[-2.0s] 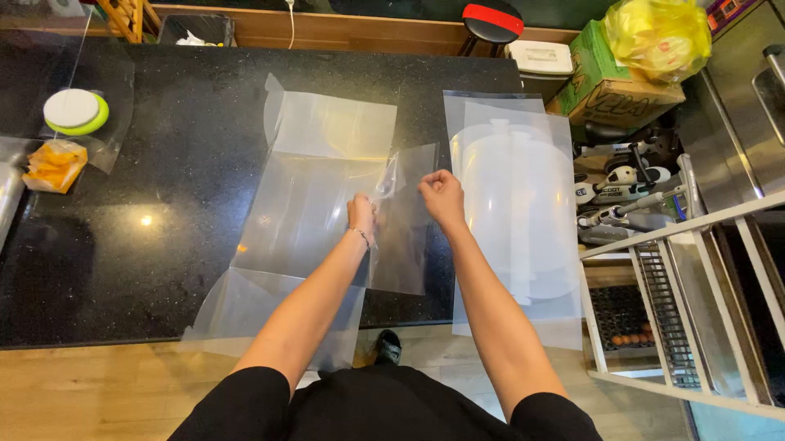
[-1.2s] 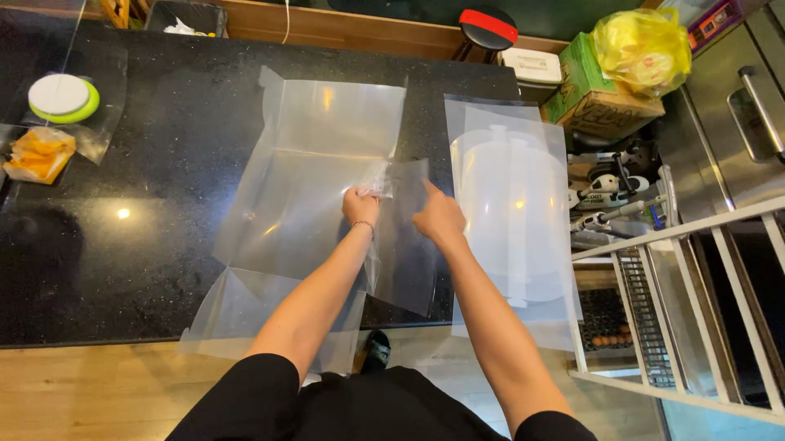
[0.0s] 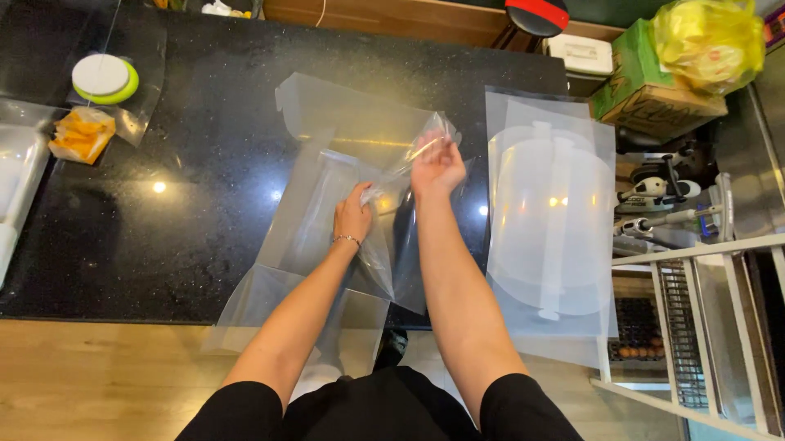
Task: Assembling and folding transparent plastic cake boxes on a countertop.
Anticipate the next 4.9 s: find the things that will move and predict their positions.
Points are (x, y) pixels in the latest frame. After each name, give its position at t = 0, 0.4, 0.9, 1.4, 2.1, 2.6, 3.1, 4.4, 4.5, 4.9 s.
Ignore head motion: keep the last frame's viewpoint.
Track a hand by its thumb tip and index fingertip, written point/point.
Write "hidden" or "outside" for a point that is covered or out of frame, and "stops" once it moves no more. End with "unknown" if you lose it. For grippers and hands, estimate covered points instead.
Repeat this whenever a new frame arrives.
clear plastic cake box sheet: (346, 218) (345, 215) (347, 214) (350, 223) (367, 211) (373, 247) (357, 265) (352, 269) (351, 267) (352, 257)
thin protective plastic film: (375, 202) (374, 200) (370, 201) (372, 213) (379, 179) (390, 216) (379, 243) (366, 248) (365, 249) (375, 240)
left hand: (362, 204)/(369, 182) (360, 202)/(366, 182) (362, 203)/(367, 184) (374, 213)/(374, 196) (362, 162)/(368, 161) (373, 220)/(377, 203) (355, 258)/(370, 235) (365, 192)/(358, 167) (370, 189)/(358, 160) (383, 194)/(374, 170)
right hand: (454, 144)/(449, 137) (449, 148)/(453, 141) (459, 161)/(458, 160) (451, 147)/(452, 141) (438, 156)/(440, 161) (467, 173)/(443, 176) (429, 179)/(427, 170) (431, 170)/(430, 166) (434, 167)/(434, 165) (428, 158)/(426, 165)

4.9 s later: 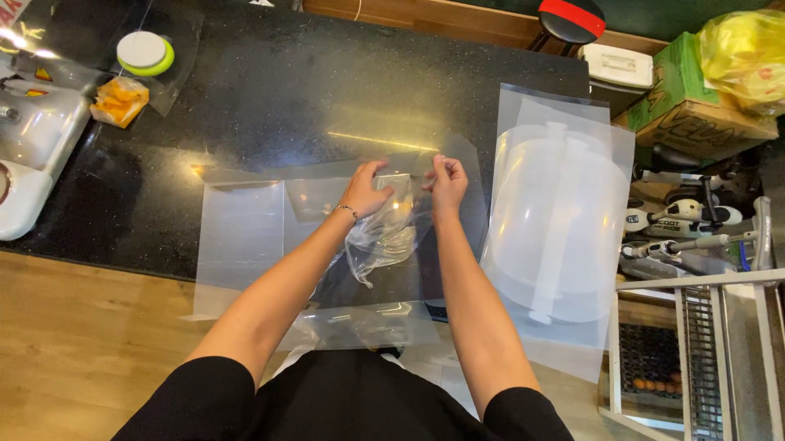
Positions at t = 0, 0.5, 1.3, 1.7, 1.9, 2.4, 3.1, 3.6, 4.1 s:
thin protective plastic film: (380, 233) (372, 249) (360, 256) (357, 254) (360, 253) (369, 246) (374, 239) (371, 231) (376, 246)
left hand: (391, 189)/(385, 165) (402, 198)/(363, 183) (384, 204)/(381, 191) (381, 204)/(379, 191) (379, 211)/(375, 189) (370, 216)/(373, 198) (372, 218)/(376, 202) (376, 169)/(360, 161) (359, 177)/(358, 169)
right hand: (438, 156)/(436, 163) (386, 211)/(382, 212) (399, 183)/(395, 185) (392, 193)/(391, 181) (391, 198)/(390, 182) (403, 190)/(412, 172) (414, 167)/(438, 151) (378, 183)/(415, 151) (389, 179)/(383, 185)

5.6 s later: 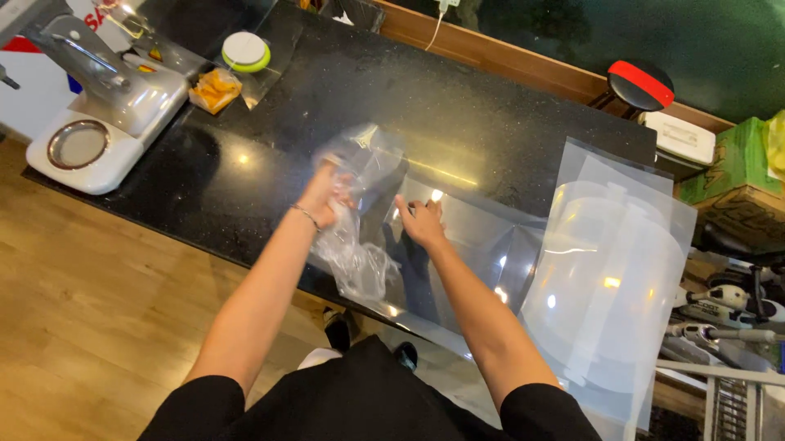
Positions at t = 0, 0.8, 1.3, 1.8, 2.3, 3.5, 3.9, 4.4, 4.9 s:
thin protective plastic film: (350, 233) (354, 270) (348, 266) (353, 263) (354, 256) (351, 237) (332, 238) (347, 208) (347, 194)
left hand: (331, 157)/(350, 176) (367, 232)/(367, 231) (349, 224)/(344, 222) (345, 224)/(340, 221) (349, 226)/(337, 197) (349, 226)/(333, 214) (329, 227)/(311, 230) (345, 199)/(326, 213) (344, 186)/(331, 204)
right hand: (397, 203)/(407, 204) (379, 166)/(374, 162) (393, 159)/(387, 159) (403, 157)/(397, 162) (377, 172)/(373, 183) (355, 233)/(350, 230) (349, 232)/(339, 246) (332, 269)/(332, 266) (329, 238)/(316, 250)

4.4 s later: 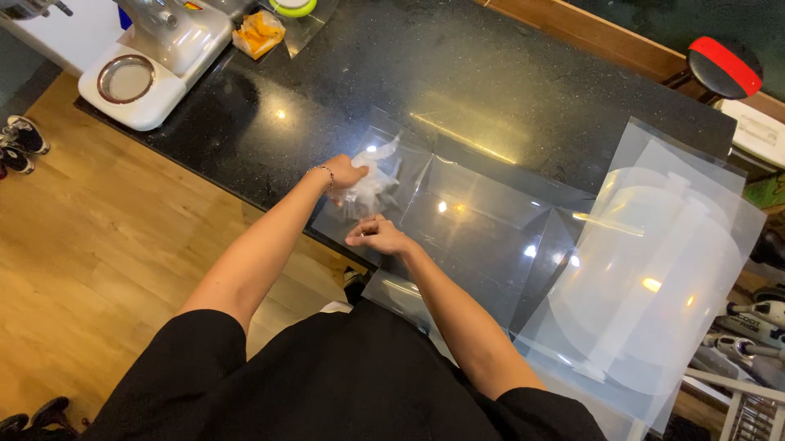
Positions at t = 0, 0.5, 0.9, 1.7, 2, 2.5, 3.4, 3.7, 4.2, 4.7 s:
clear plastic cake box sheet: (472, 233) (467, 233) (473, 236) (461, 237) (461, 237) (461, 237) (461, 237) (461, 237) (461, 237) (437, 250)
thin protective plastic film: (372, 180) (373, 166) (379, 161) (399, 155) (395, 173) (434, 171) (488, 217) (418, 180) outside hidden
left hand: (370, 171)/(349, 183) (370, 158)/(356, 175) (375, 156)/(358, 165) (385, 167)/(381, 163) (395, 181)/(397, 180) (428, 158)/(445, 152) (356, 206)/(342, 195) (297, 225)/(299, 227) (315, 240)/(311, 233) (326, 224)/(327, 219)
right hand: (350, 242)/(351, 239) (350, 211)/(336, 221) (352, 210)/(354, 220) (379, 168)/(383, 169) (411, 155)/(409, 163) (447, 160)/(422, 149) (497, 191)/(483, 226) (438, 168)/(424, 166) outside (422, 122)/(428, 108)

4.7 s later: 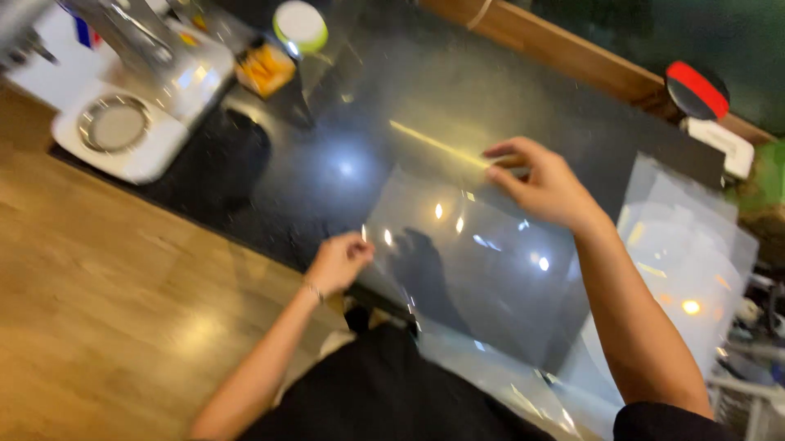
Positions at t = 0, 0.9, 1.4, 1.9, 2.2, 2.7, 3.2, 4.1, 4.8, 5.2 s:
clear plastic cake box sheet: (472, 269) (487, 241) (490, 241) (488, 242) (487, 239) (490, 237) (489, 235) (486, 241) (525, 245) (534, 234)
thin protective plastic film: hidden hidden hidden hidden hidden hidden hidden (441, 228) (466, 243) (508, 256)
left hand: (370, 256)/(369, 250) (425, 285)/(419, 267) (426, 230)/(428, 230) (421, 230)/(425, 233) (419, 233)/(424, 231) (420, 238)/(423, 231) (412, 236)/(418, 242) (398, 224)/(400, 241) (451, 214)/(451, 215) (508, 186)/(509, 199)
right hand: (496, 166)/(497, 150) (472, 259)/(464, 254) (464, 273)/(461, 273) (433, 241)/(433, 235) (433, 237)/(434, 234) (433, 237)/(434, 239) (423, 244)/(425, 246) (473, 218)/(481, 214) (541, 246)/(551, 225) (621, 228)/(705, 139)

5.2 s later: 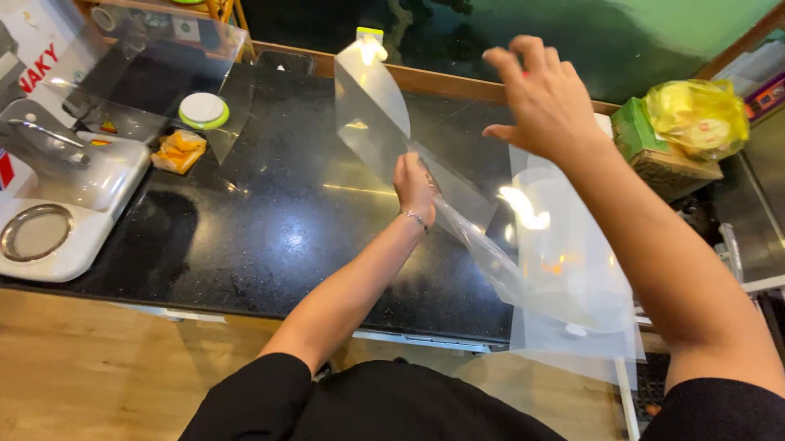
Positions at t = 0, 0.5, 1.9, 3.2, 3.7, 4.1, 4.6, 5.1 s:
clear plastic cake box sheet: (460, 202) (483, 188) (441, 178) (444, 154) (472, 151) (415, 204) (422, 170) (428, 172)
thin protective plastic film: (435, 208) (465, 181) (408, 170) (374, 143) (343, 127) (354, 106) (341, 155) (318, 163)
left hand: (414, 153)/(419, 162) (468, 115)/(454, 107) (404, 57)/(378, 46) (333, 106)/(323, 86) (302, 46)/(261, 47) (331, 9)/(337, 22) (438, 72)/(414, 71) (330, 55)/(338, 67)
right hand: (484, 135)/(499, 56) (465, 124)/(458, 99) (483, 89)/(494, 88) (489, 30)/(507, 58) (549, 68)/(546, 90) (528, 145)/(521, 158) (462, 37)/(499, 11) (497, 56)/(512, 47)

